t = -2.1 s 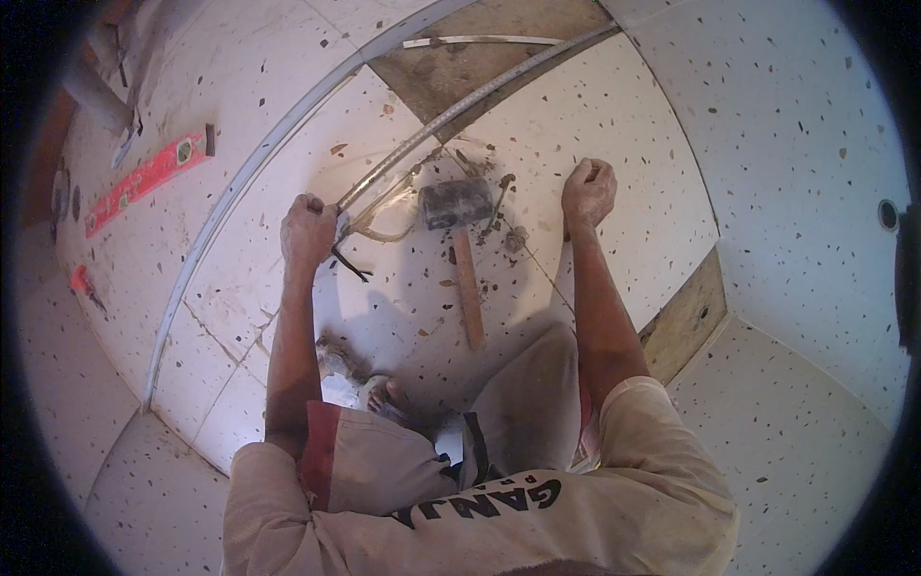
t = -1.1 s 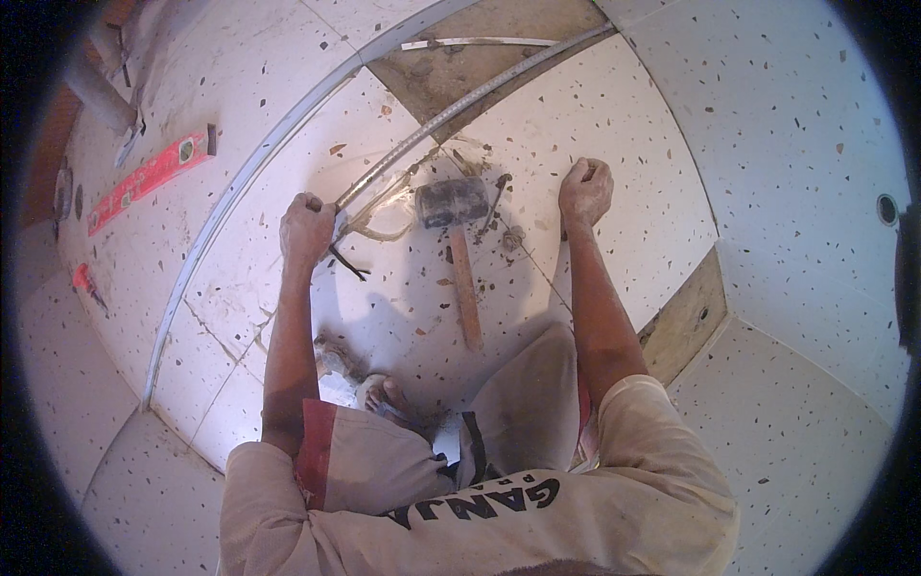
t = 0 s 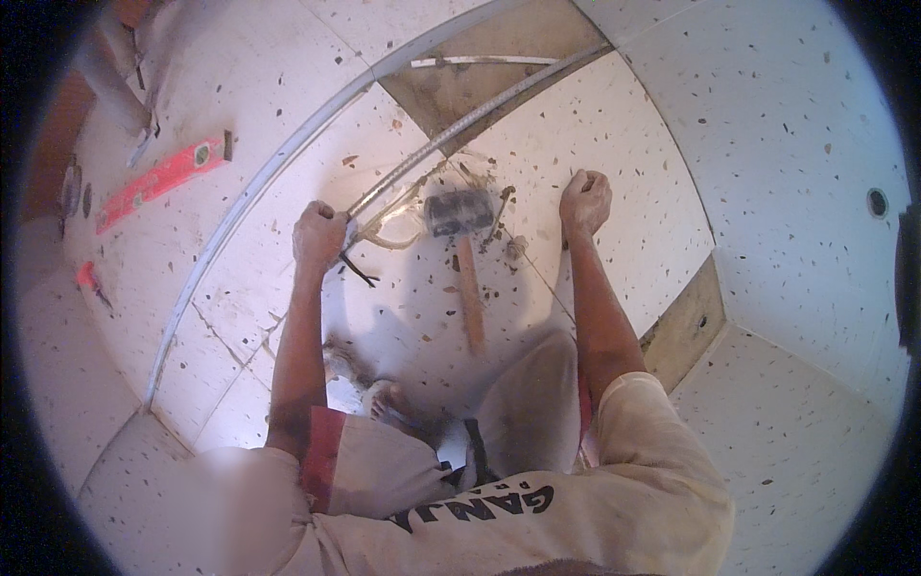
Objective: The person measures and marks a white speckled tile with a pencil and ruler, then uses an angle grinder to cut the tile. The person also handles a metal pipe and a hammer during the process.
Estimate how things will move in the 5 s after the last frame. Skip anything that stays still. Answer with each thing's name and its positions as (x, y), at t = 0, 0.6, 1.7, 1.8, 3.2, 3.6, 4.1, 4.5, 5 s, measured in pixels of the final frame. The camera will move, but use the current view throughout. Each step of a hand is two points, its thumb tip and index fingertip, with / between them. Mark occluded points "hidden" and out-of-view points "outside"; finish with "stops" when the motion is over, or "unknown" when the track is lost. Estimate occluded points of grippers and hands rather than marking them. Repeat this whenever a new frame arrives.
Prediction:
tape measure: (350, 232) (336, 299) outside outside outside outside outside hidden hidden
left hand: (340, 215)/(330, 218) (337, 290)/(329, 293) outside outside outside outside outside outside outside
right hand: (581, 175)/(587, 179) (415, 284)/(405, 274) outside outside outside outside outside unknown

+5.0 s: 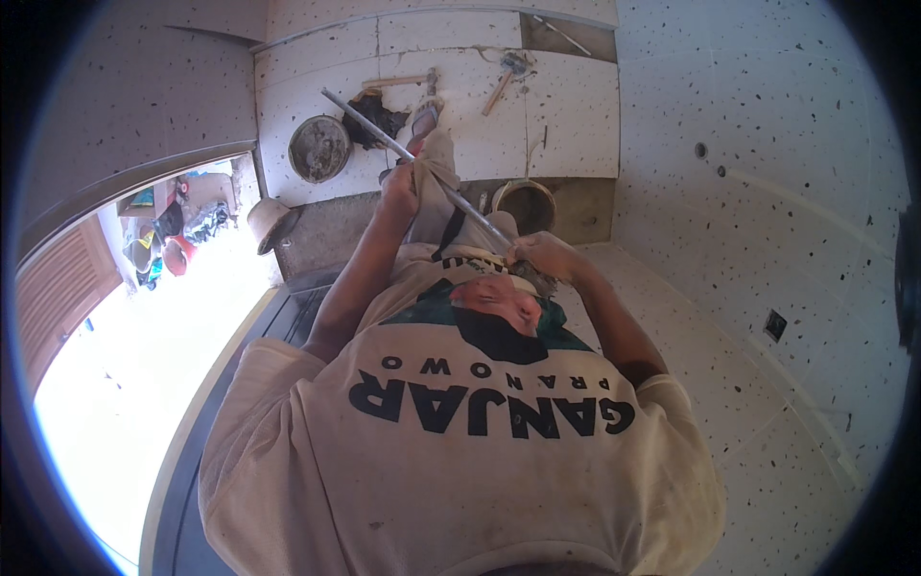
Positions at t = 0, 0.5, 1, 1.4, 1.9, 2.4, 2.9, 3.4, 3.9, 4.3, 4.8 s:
tape measure: (534, 274) (572, 312) (612, 346) (636, 366) (666, 379) (688, 395) (710, 394) (659, 324) (490, 215) (456, 171) (386, 170)
left hand: (436, 183)/(429, 167) (419, 175)/(420, 167) (419, 173)/(416, 164) (419, 173)/(418, 164) (420, 169)/(422, 163) (419, 167)/(423, 160) (405, 178)/(405, 168) (417, 190)/(400, 179) (488, 173)/(491, 184) (450, 140)/(457, 154) (397, 163)/(392, 179)
right hand: (516, 254)/(514, 265) (554, 292)/(554, 302) (593, 325)/(590, 335) (619, 345)/(618, 356) (652, 360)/(652, 369) (675, 379)/(674, 387) (699, 374)/(695, 383) (648, 297)/(644, 305) (494, 186)/(486, 189) (508, 151)/(499, 156) (546, 148)/(549, 147)

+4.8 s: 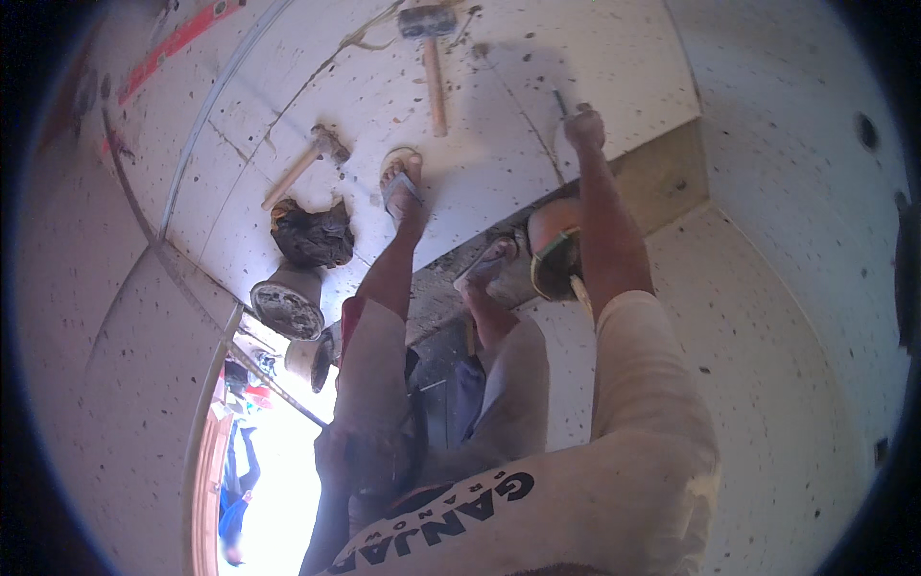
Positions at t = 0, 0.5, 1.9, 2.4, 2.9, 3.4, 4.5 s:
tape measure: (343, 444) (368, 429) (412, 480) (406, 461) (356, 460) (323, 481) (312, 484)
dark pencil: (561, 105) (547, 125) (376, 39) (223, 269) (230, 404) (225, 406) hidden
left hand: (346, 424)/(358, 427) (357, 415)/(375, 421) (376, 470)/(394, 462) (386, 463)/(394, 454) (347, 461)/(351, 458) (320, 482)/(321, 480) (315, 486)/(312, 483)
right hand: (573, 118)/(578, 110) (544, 134)/(551, 135) (425, 30)/(452, 38) (252, 237)/(254, 233) (234, 395)/(233, 384) (231, 397)/(231, 391) (235, 418)/(236, 418)

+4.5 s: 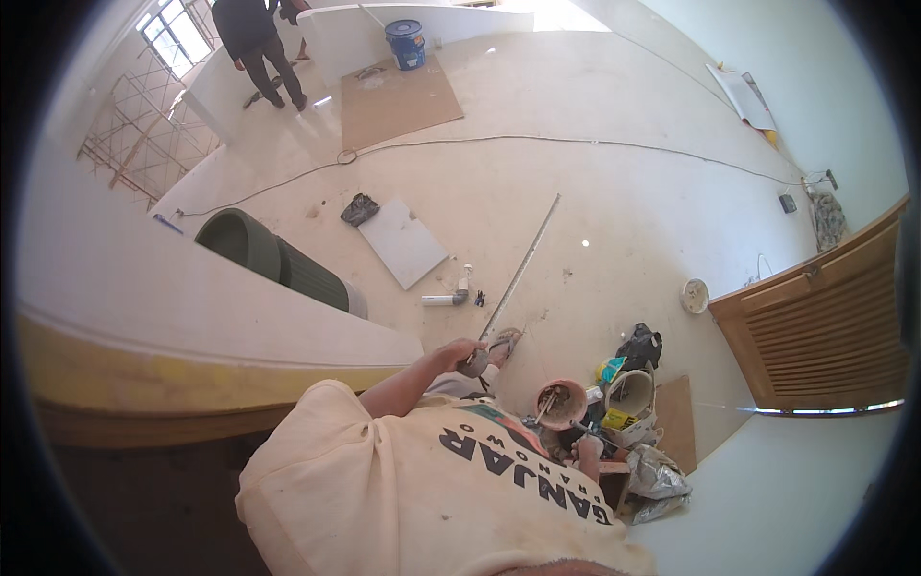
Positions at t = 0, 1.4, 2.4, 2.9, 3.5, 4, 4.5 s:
tape measure: (473, 361) (660, 159) (774, 198) (812, 239) (836, 304) (848, 349) (854, 376)
dark pencil: hidden (706, 253) (785, 258) (823, 285) (843, 337) (851, 375) (855, 396)
left hand: (483, 342)/(483, 353) (671, 158)/(669, 164) (780, 205)/(776, 203) (817, 250)/(813, 246) (839, 314)/(837, 311) (849, 357)/(847, 356) (855, 382)/(853, 382)
right hand: (577, 437)/(573, 437) (704, 257)/(701, 261) (783, 256)/(780, 257) (821, 281)/(821, 281) (844, 336)/(844, 334) (851, 372)/(850, 371) (855, 392)/(854, 391)

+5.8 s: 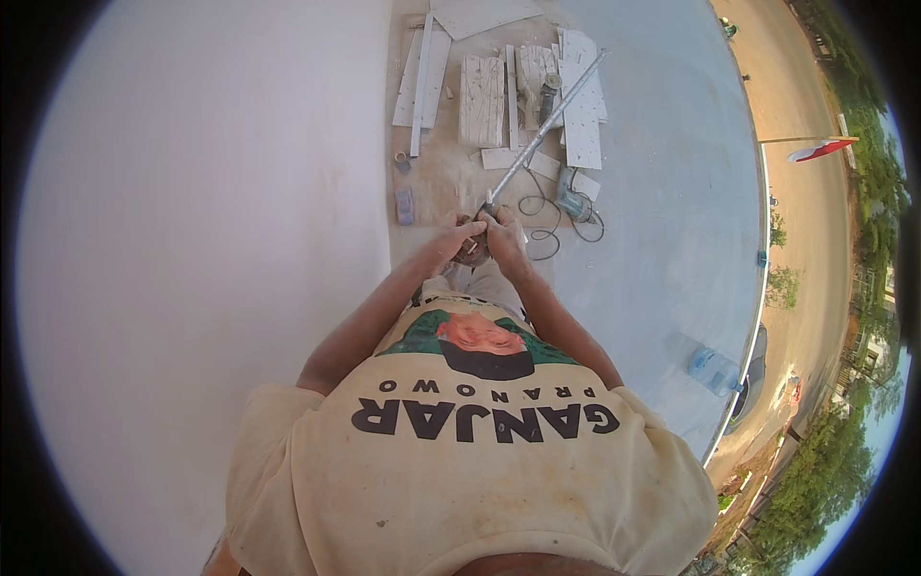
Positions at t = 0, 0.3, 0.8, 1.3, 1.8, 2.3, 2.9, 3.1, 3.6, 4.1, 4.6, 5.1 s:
tape measure: (473, 245) (493, 195) (525, 161) (516, 153) (519, 147) (528, 167) (523, 173) (522, 176) (515, 181) (515, 182) (509, 175) (509, 175)
dark pencil: (491, 210) (507, 167) (538, 137) (521, 138) (523, 136) (532, 155) (526, 162) (524, 165) (523, 169) (524, 168) (498, 137) (446, 112)
long metal straightedge bar: (422, 84) (422, 84) (422, 84) (422, 84) (426, 87) (413, 85) (402, 85) stops
left hand: (482, 221)/(478, 226) (499, 172)/(492, 177) (472, 156)/(460, 161) (422, 127)/(407, 126) (422, 113)/(410, 109) (402, 108)/(393, 108) (406, 107)/(397, 100) (418, 106)/(408, 99) (420, 104)/(399, 100) (435, 105)/(418, 96) (421, 103)/(402, 98) (414, 122)/(396, 124)
right hand: (483, 214)/(480, 217) (500, 167)/(496, 172) (531, 141)/(528, 146) (519, 138)/(519, 142) (520, 138)/(522, 140) (527, 156)/(530, 158) (525, 163)/(528, 166) (523, 166)/(527, 168) (522, 172)/(528, 173) (523, 169)/(528, 173) (494, 141)/(491, 142) (446, 117)/(442, 116)

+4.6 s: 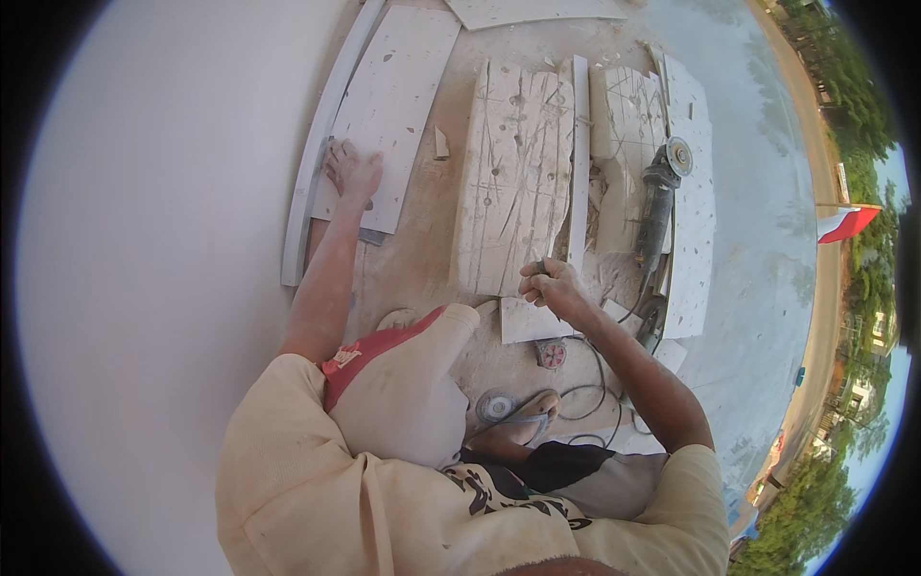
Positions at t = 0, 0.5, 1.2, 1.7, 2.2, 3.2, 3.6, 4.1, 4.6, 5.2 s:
dark pencil: (543, 269) (430, 182) (432, 178) (419, 181) (552, 120) (643, 124) (603, 111) (551, 62) (541, 64) (566, 69)
wide white speckled tile: (530, 10) (530, 10) (530, 10) (530, 10) (530, 10) (530, 10) (530, 10) outside outside (545, 10)
left hand: (378, 156)/(342, 141) (358, 201)/(323, 202) (322, 192)/(325, 200) (320, 202)/(322, 212) (408, 200)/(396, 197) (457, 45)/(436, 45) outside outside outside outside
right hand: (533, 282)/(523, 276) (427, 194)/(420, 189) (415, 182)/(407, 189) (411, 180)/(399, 182) (548, 101)/(532, 91) (650, 100)/(640, 91) (598, 97)/(589, 97) (546, 48)/(541, 53) (539, 47)/(534, 52) (567, 55)/(562, 56)

